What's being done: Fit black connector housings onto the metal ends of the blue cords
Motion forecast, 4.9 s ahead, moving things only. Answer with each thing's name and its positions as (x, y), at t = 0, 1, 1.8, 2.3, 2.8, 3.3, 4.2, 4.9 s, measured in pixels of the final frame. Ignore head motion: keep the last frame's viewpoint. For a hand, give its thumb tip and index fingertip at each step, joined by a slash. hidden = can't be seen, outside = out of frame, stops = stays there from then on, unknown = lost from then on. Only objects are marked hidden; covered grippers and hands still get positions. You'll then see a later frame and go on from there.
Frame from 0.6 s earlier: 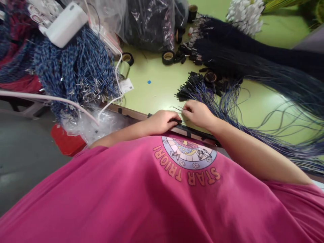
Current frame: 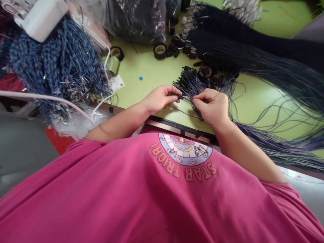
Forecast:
small black connector housing: (180, 97) (182, 99) (180, 82) hidden hidden hidden hidden hidden
small black connector housing: hidden hidden hidden (168, 97) (171, 103) (170, 104) (174, 109) (173, 108)
blue cord with metal ends: (190, 101) (187, 102) (181, 110) (179, 108) stops
left hand: (178, 99)/(181, 96) (181, 100)/(182, 97) (176, 87)/(182, 80) (169, 97)/(168, 96) (170, 105)/(174, 99) (170, 106)/(171, 99) (173, 109)/(172, 107) (173, 111)/(171, 107)
right hand: (195, 99)/(192, 101) (189, 102)/(184, 107) (185, 108)/(186, 103) (181, 105)/(179, 106) (183, 106)/(179, 110) (181, 109)/(178, 114) (178, 111)/(177, 116) (181, 108)/(178, 106)

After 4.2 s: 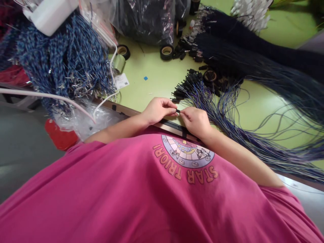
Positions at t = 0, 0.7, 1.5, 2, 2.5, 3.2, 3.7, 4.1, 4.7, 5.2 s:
black tape roll: (167, 52) (167, 52) (167, 52) (167, 52) (167, 52) (167, 52) (167, 52) (167, 52) (168, 51) (221, 113)
small black connector housing: (178, 111) (177, 110) (179, 106) (179, 108) (179, 110) (180, 111) (181, 111) (183, 111) (176, 100) hidden
blue cord with metal ends: (181, 113) (182, 111) (188, 111) (186, 112) (186, 113) (185, 112) (184, 113) (185, 114) (195, 109) hidden
left hand: (177, 111)/(176, 109) (176, 113)/(175, 109) (177, 107)/(177, 104) (178, 108)/(177, 105) (178, 110)/(178, 107) (179, 113)/(180, 111) (180, 112)/(180, 110) (180, 113)/(180, 110) (165, 61)/(171, 52) (216, 114)/(231, 105)
right hand: (181, 114)/(179, 118) (185, 110)/(182, 108) (194, 110)/(189, 112) (192, 112)/(189, 116) (190, 113)/(187, 117) (187, 114)/(186, 118) (187, 112)/(185, 117) (187, 113)/(186, 117) (201, 117)/(193, 112) (221, 121)/(220, 118)

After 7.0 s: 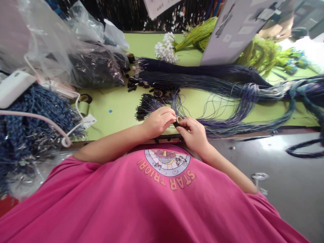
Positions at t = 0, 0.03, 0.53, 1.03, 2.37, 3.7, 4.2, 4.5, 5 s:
black tape roll: (178, 122) (179, 122) (201, 128) (205, 145) hidden (158, 127) (147, 108) (148, 109) (155, 129)
blue cord bundle with black connectors: (210, 127) (210, 127) (195, 125) (198, 120) (194, 51) (170, 114) (168, 115) (166, 116) (172, 118)
left hand: (176, 121)/(175, 121) (176, 120)/(175, 121) (187, 126)/(191, 119) (178, 114)/(178, 110) (179, 71)/(180, 66) (159, 114)/(160, 120) (155, 116)/(155, 108) (157, 118)/(155, 112) (156, 128)/(159, 109)
right hand: (178, 127)/(179, 129) (178, 127)/(179, 129) (201, 125)/(202, 129) (208, 135)/(209, 139) unknown

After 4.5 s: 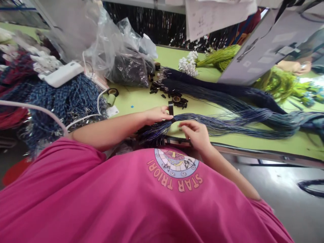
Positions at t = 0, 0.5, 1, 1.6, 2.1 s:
black tape roll: (171, 109) (175, 127) (174, 106) (172, 126) (169, 152)
blue cord bundle with black connectors: (187, 117) (190, 120) (190, 114) (194, 117) (204, 95)
left hand: (175, 119)/(174, 113) (172, 128)/(176, 112) (180, 115)/(177, 110) (181, 123)/(183, 114) (188, 95)/(184, 92)
right hand: (179, 124)/(178, 122) (177, 131)/(178, 133) (182, 124)/(182, 122) (177, 127)/(176, 131) (179, 147)/(178, 148)

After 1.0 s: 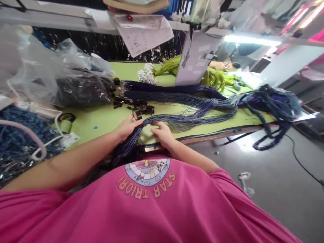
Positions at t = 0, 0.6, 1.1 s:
black tape roll: (138, 115) (138, 135) (139, 162)
blue cord bundle with black connectors: (154, 119) (159, 120) (162, 100)
left hand: (145, 122)/(143, 119) (148, 129)/(149, 121) (147, 103)/(144, 101)
right hand: (148, 130)/(149, 129) (145, 135)/(146, 138) (148, 153)/(148, 155)

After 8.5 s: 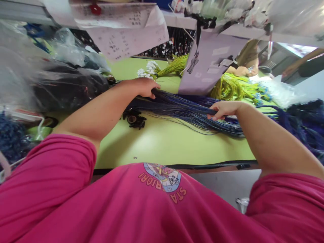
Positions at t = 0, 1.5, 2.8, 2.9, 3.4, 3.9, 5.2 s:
blue cord bundle with black connectors: (180, 107) (190, 101) stops
thin dark blue cord bundle: hidden hidden (258, 112) (257, 112) (256, 111) (244, 110) (225, 89)
right hand: (213, 123)/(211, 120) (230, 137)/(226, 135) (248, 126)/(245, 124) (247, 126)/(245, 124) (250, 123)/(248, 122) (246, 113)/(248, 111) (235, 93)/(238, 89)

